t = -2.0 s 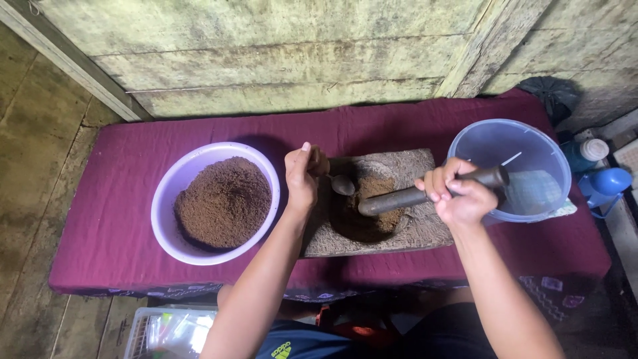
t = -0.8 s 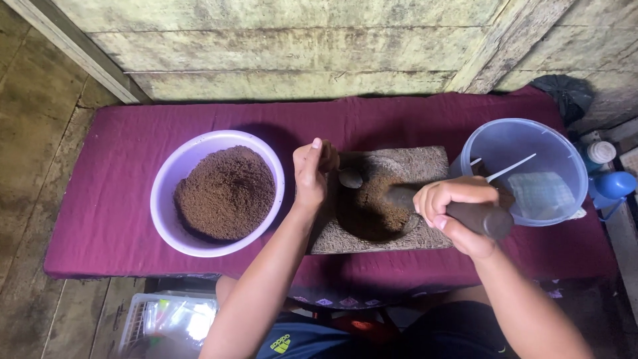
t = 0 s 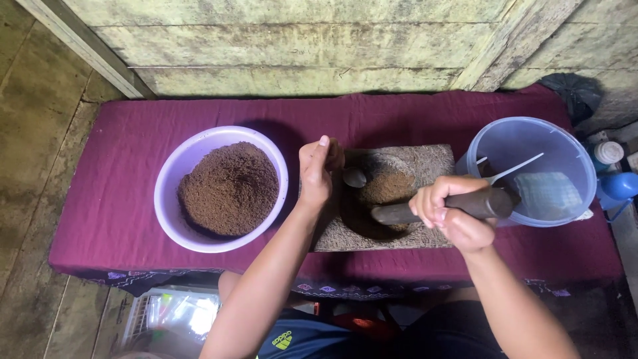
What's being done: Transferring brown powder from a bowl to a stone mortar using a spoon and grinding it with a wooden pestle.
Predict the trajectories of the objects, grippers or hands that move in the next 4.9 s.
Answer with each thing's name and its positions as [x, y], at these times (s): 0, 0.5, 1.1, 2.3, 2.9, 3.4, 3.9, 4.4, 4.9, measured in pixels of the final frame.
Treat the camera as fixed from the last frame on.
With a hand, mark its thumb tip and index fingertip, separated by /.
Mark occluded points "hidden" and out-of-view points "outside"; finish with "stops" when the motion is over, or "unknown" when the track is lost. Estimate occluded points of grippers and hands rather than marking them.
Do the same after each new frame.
dark wooden pestle: [441, 208] [424, 197] [431, 191] [431, 204] [427, 189] [455, 209] [441, 197] [467, 185] [467, 185]
right hand: [435, 215]/[442, 219] [423, 202]/[431, 206] [430, 194]/[437, 198] [421, 211]/[427, 219] [417, 195]/[422, 200] [432, 217]/[447, 233] [443, 192]/[450, 196] [443, 188]/[458, 197] [474, 177]/[474, 182]

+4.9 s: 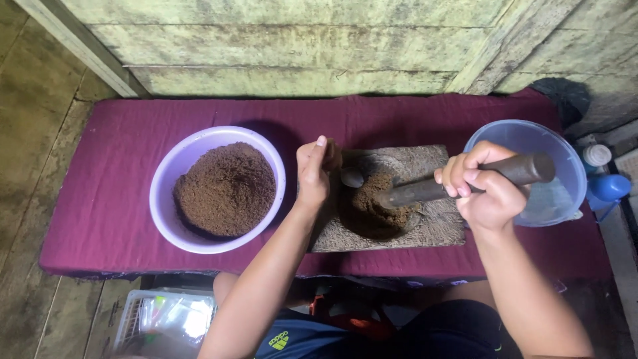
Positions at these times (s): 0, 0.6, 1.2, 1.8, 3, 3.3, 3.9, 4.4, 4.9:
dark wooden pestle: [465, 183] [442, 195] [414, 218] [441, 181] [457, 203] [430, 198] [447, 202] [435, 224] [440, 213]
left hand: [324, 138]/[319, 167] [323, 137]/[324, 167] [322, 137]/[323, 167] [291, 133]/[303, 163] [317, 135]/[322, 165] [323, 138]/[329, 171] [329, 136]/[333, 169] [326, 137]/[332, 170] [324, 136]/[329, 169]
right hand: [472, 176]/[472, 180] [445, 194]/[452, 199] [405, 227]/[411, 232] [450, 185]/[455, 181] [455, 217]/[459, 216] [439, 202]/[441, 203] [446, 208]/[451, 207] [432, 235]/[435, 239] [443, 219]/[447, 220]

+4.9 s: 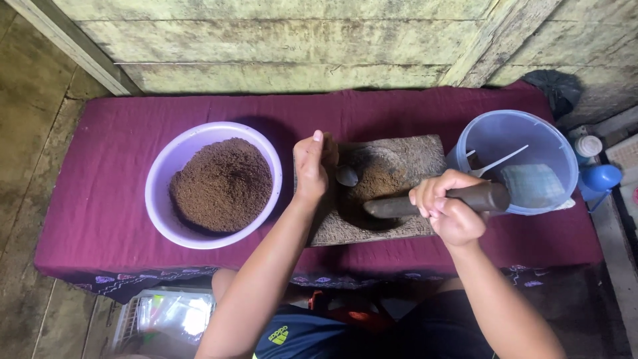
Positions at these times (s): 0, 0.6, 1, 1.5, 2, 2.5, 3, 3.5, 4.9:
dark wooden pestle: [434, 202] [434, 185] [437, 200] [424, 191] [454, 203] [451, 209] [455, 211] [469, 209] [432, 178]
metal spoon: [338, 171] [337, 171] [338, 171] [339, 174] [350, 182] [352, 179] [355, 175] [358, 172] hidden
left hand: [318, 130]/[324, 162] [316, 130]/[321, 161] [319, 131]/[323, 162] [328, 130]/[334, 167] [359, 147]/[345, 178] [381, 146]/[358, 176] [380, 142]/[371, 167] [364, 133]/[345, 157] [352, 144]/[340, 177]
right hand: [436, 208]/[441, 209] [439, 189]/[441, 185] [439, 206]/[443, 205] [424, 197]/[429, 200] [447, 213]/[453, 216] [449, 220]/[454, 224] [452, 223]/[459, 227] [471, 223]/[474, 227] [435, 179]/[441, 180]

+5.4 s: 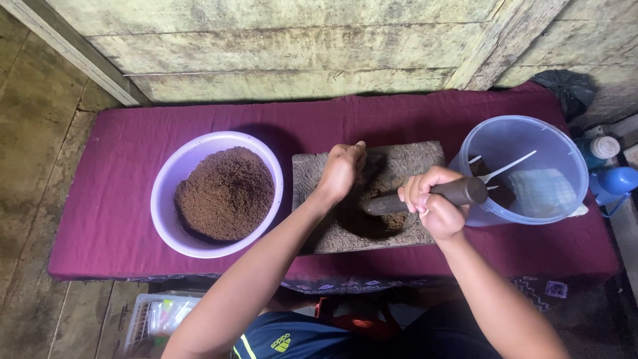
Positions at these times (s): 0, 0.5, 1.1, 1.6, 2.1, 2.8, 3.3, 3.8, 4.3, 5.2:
dark wooden pestle: [422, 198] [438, 194] [456, 195] [440, 206] [476, 226] [489, 219] [417, 208] [420, 212] [445, 214] [474, 210]
metal spoon: hidden [347, 184] hidden hidden hidden [366, 179] hidden hidden hidden [363, 182]
left hand: [362, 144]/[356, 170] [353, 136]/[345, 170] [364, 149]/[358, 178] [355, 141]/[354, 166] [393, 151]/[372, 171] [376, 145]/[362, 172] [358, 135]/[350, 168] [378, 154]/[368, 183] [391, 155]/[373, 188] [369, 144]/[357, 170]
right hand: [418, 203]/[425, 203] [451, 196]/[453, 197] [454, 199]/[460, 204] [438, 211]/[444, 218] [496, 243]/[495, 242] [517, 235]/[512, 236] [400, 217]/[409, 223] [399, 220]/[410, 228] [437, 222]/[445, 231] [478, 228]/[483, 229]

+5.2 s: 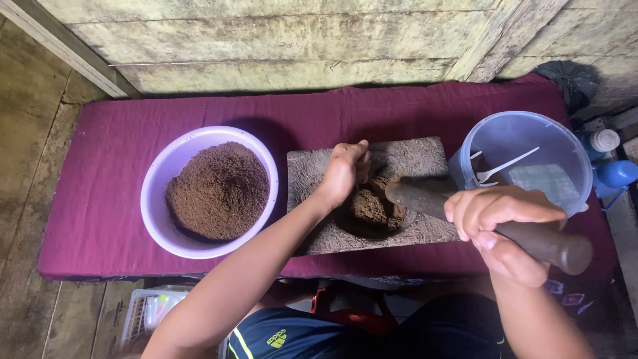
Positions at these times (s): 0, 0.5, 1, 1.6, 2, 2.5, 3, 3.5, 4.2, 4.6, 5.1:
dark wooden pestle: [477, 218] [426, 194] [407, 234] [431, 213] [421, 232] [415, 228] [434, 217] [436, 218] [437, 229] stops
metal spoon: [359, 182] hidden hidden hidden hidden hidden hidden [336, 186] [337, 188] [341, 190] [338, 182]
left hand: [365, 142]/[353, 169] [355, 165]/[341, 200] [340, 154]/[332, 191] [344, 162]/[334, 197] [348, 158]/[337, 190] [344, 159]/[336, 194] [350, 160]/[342, 191] [310, 145]/[314, 143] [322, 168]/[321, 161] [345, 182]/[345, 175] [343, 187]/[343, 182]
right hand: [481, 238]/[486, 239] [425, 197]/[431, 199] [390, 246]/[398, 255] [429, 221]/[434, 229] [417, 249]/[422, 249] [404, 241]/[410, 245] [429, 225]/[436, 229] [433, 221]/[436, 227] [433, 235]/[434, 223] [428, 251]/[417, 214] [456, 239]/[425, 222]

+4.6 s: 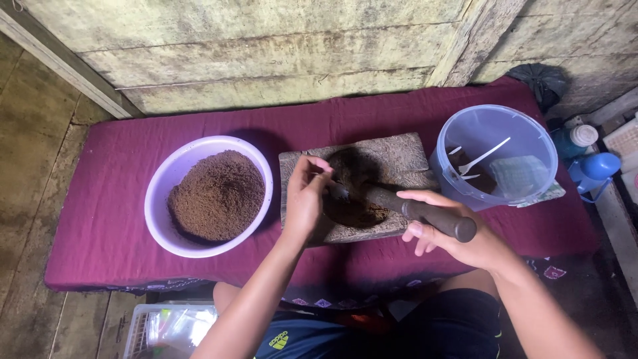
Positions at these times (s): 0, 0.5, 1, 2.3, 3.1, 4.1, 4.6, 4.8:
dark wooden pestle: [417, 211] [418, 211] [416, 213] [453, 228] [440, 230] [459, 242] [434, 236] [429, 235]
left hand: [332, 173]/[332, 167] [331, 178]/[331, 174] [331, 177]/[333, 171] [365, 187]/[356, 163] [363, 190]/[354, 163] [392, 200]/[381, 168] [308, 153]/[286, 138] [321, 158]/[315, 155]
right hand: [409, 228]/[399, 197] [434, 216]/[408, 205] [426, 204]/[407, 232] [487, 248]/[492, 259] [461, 266]/[443, 266] [471, 300]/[447, 246] [448, 294]/[430, 247] [445, 291]/[427, 239]

